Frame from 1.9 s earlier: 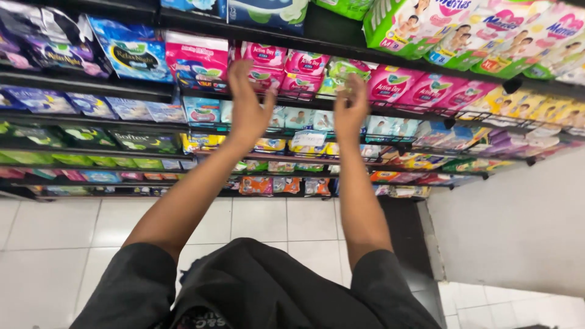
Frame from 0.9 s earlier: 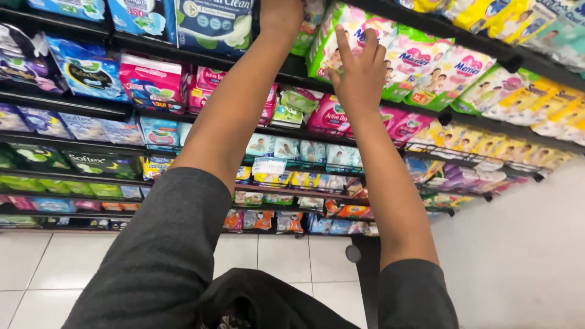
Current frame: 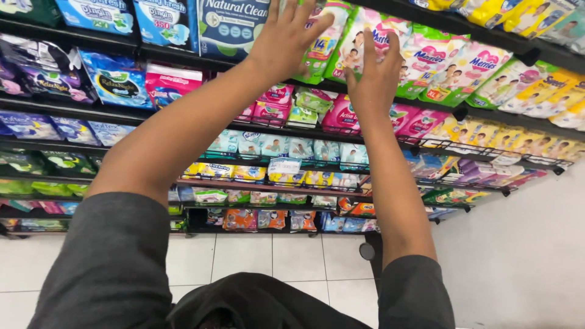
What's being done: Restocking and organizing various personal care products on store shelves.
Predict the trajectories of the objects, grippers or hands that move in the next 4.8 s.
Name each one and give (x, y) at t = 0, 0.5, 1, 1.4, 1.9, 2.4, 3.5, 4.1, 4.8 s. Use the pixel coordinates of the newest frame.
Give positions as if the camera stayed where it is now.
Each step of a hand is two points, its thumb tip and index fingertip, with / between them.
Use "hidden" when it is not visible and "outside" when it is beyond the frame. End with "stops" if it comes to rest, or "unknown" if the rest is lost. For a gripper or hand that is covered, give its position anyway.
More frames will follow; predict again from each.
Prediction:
green Merries diaper pack, size S: (320, 41) (317, 42) (300, 56) (300, 56) (300, 56) (300, 56) hidden hidden hidden
green Merries diaper pack, size M: (366, 48) (367, 49) (362, 54) (358, 60) (359, 69) (359, 69) hidden hidden hidden
green Merries diaper pack, size L: (428, 62) (428, 62) (419, 66) (408, 72) (407, 66) (400, 81) hidden hidden hidden
green Merries diaper pack, size XL: (471, 73) (471, 73) (471, 73) (472, 75) (466, 73) (456, 88) hidden hidden hidden
left hand: (309, 68)/(329, 9) (302, 63)/(326, 19) (361, 88)/(389, 70) (356, 77)/(382, 57) (402, 92)/(432, 79) (398, 95)/(424, 76) outside outside (295, 328)/(286, 324)
right hand: (346, 73)/(362, 30) (350, 76)/(369, 42) (391, 94)/(419, 68) (418, 99)/(448, 76) (431, 96)/(471, 68) (430, 102)/(471, 81) (320, 299)/(320, 291) outside outside

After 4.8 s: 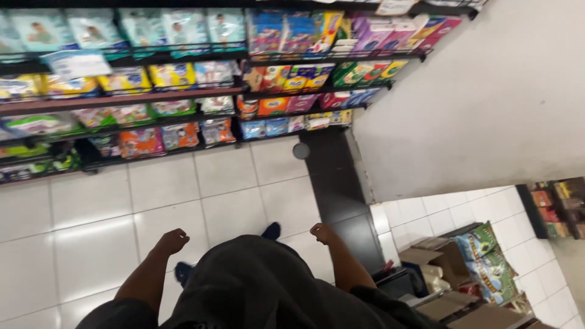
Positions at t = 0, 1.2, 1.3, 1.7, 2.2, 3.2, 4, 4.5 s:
left hand: (192, 237)/(186, 234) (305, 152)/(293, 150) (325, 131)/(317, 129) (416, 80)/(418, 78) outside unknown
right hand: (310, 232)/(311, 233) (379, 210)/(378, 209) (383, 200)/(381, 202) (415, 120)/(408, 123) outside outside outside outside

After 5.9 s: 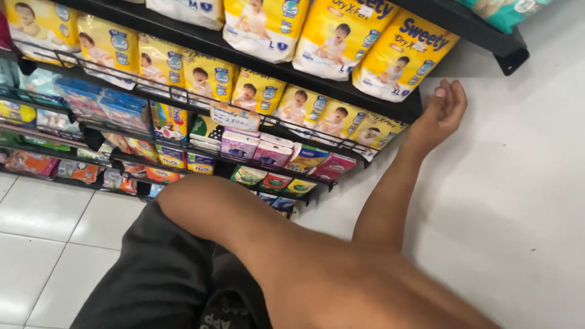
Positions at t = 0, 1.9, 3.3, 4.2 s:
left hand: outside outside (15, 156)/(18, 164) outside
right hand: (440, 90)/(456, 82) (301, 97)/(301, 95) (49, 86)/(51, 86) (54, 192)/(64, 188)

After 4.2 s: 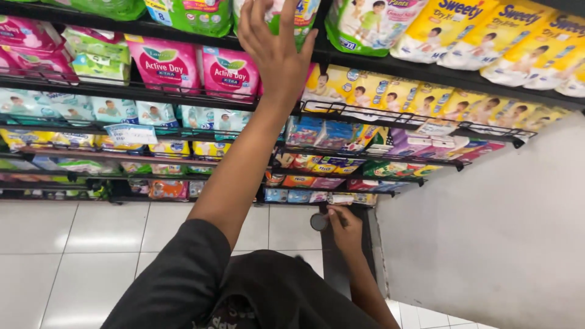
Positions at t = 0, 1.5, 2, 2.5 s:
left hand: (313, 30)/outside (364, 102)/(356, 81) unknown
right hand: (330, 211)/(328, 207) (437, 266)/(434, 262) outside/(411, 325) outside

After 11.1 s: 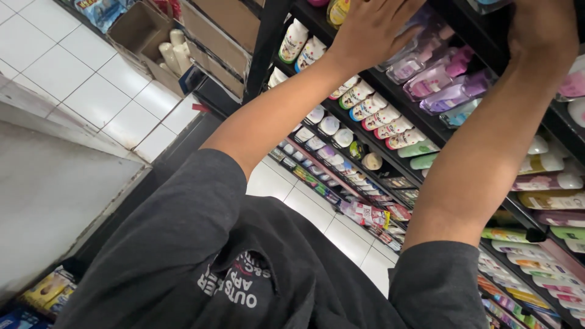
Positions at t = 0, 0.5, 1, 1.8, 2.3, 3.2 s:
clear baby oil bottle with pale blue label: (489, 5) (487, 3) outside outside outside outside

